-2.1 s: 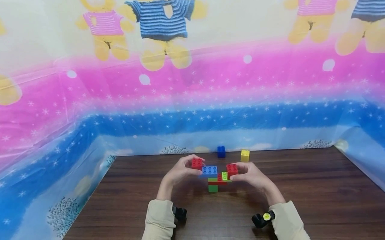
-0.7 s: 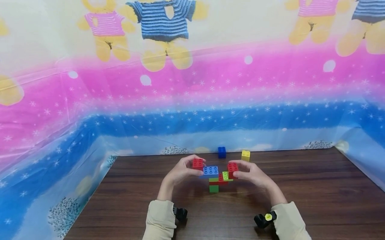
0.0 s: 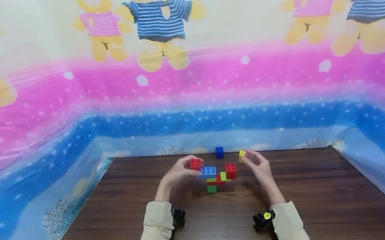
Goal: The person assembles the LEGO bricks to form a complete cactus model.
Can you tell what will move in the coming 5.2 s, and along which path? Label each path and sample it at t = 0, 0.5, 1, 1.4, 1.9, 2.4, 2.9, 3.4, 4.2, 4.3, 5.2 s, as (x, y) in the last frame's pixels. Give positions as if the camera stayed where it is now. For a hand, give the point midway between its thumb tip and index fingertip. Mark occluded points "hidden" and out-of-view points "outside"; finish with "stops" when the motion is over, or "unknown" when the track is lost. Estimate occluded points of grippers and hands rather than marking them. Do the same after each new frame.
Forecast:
yellow LEGO brick: (242, 156) (242, 156) (244, 156) (242, 157) (246, 156) (249, 157) (249, 155) (244, 147) (222, 152) (220, 154) (212, 165)
right hand: (238, 153) (243, 155) (238, 151) (238, 152) (241, 152) (246, 152) (247, 150) (240, 144) (217, 150) (215, 152) (207, 162)

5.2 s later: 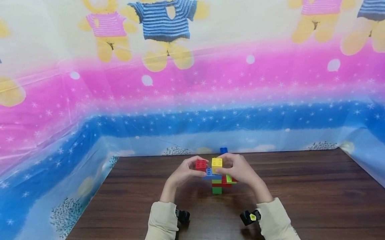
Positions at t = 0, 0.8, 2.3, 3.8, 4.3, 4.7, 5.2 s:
right hand: (211, 163) (211, 164) (210, 165) (210, 159) (231, 144) (230, 149) (226, 148)

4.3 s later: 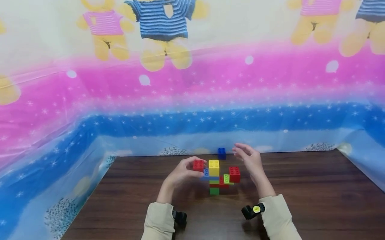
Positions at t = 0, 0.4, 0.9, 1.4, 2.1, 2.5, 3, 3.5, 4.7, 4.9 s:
dark blue LEGO brick: (221, 154) (221, 154) (221, 154) (222, 153) (220, 154) (225, 157) (230, 161) (233, 158) (222, 152) (217, 156)
right hand: (229, 145) (228, 150) (224, 148) (219, 148) (218, 152) (222, 153) (227, 156) (228, 152) (217, 146) (213, 150)

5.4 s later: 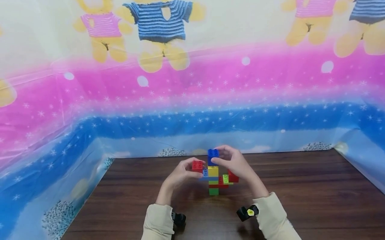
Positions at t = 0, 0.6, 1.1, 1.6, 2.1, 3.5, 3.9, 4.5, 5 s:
multicolored LEGO cactus model: (214, 183) (214, 183) (214, 182) (214, 182) (214, 182) (218, 178) (223, 176) stops
yellow LEGO brick: (213, 171) (213, 172) (213, 172) (213, 172) (213, 172) (219, 167) (225, 161) stops
dark blue LEGO brick: (214, 157) (213, 158) (213, 158) (213, 159) (213, 159) (219, 153) (226, 148) (228, 149) (225, 147)
left hand: (200, 166) (199, 166) (200, 166) (200, 166) (200, 166) (203, 160) (207, 157) stops
right hand: (209, 153) (208, 155) (208, 157) (208, 157) (207, 157) (215, 148) (222, 143) stops

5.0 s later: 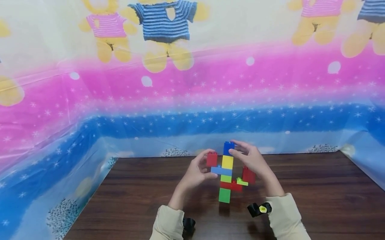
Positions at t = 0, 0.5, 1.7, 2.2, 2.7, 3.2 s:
multicolored LEGO cactus model: (226, 177) (219, 170) (219, 171) (221, 173) (222, 176) (223, 180)
yellow LEGO brick: (227, 162) (218, 155) (218, 157) (219, 161) (221, 166) (221, 170)
dark blue LEGO brick: (229, 148) (217, 143) (217, 146) (218, 152) (220, 158) (221, 162)
left hand: (212, 160) (204, 156) (203, 156) (203, 161) (204, 166) (205, 168)
right hand: (225, 144) (224, 151) (226, 166) (227, 168) (228, 171) (228, 175)

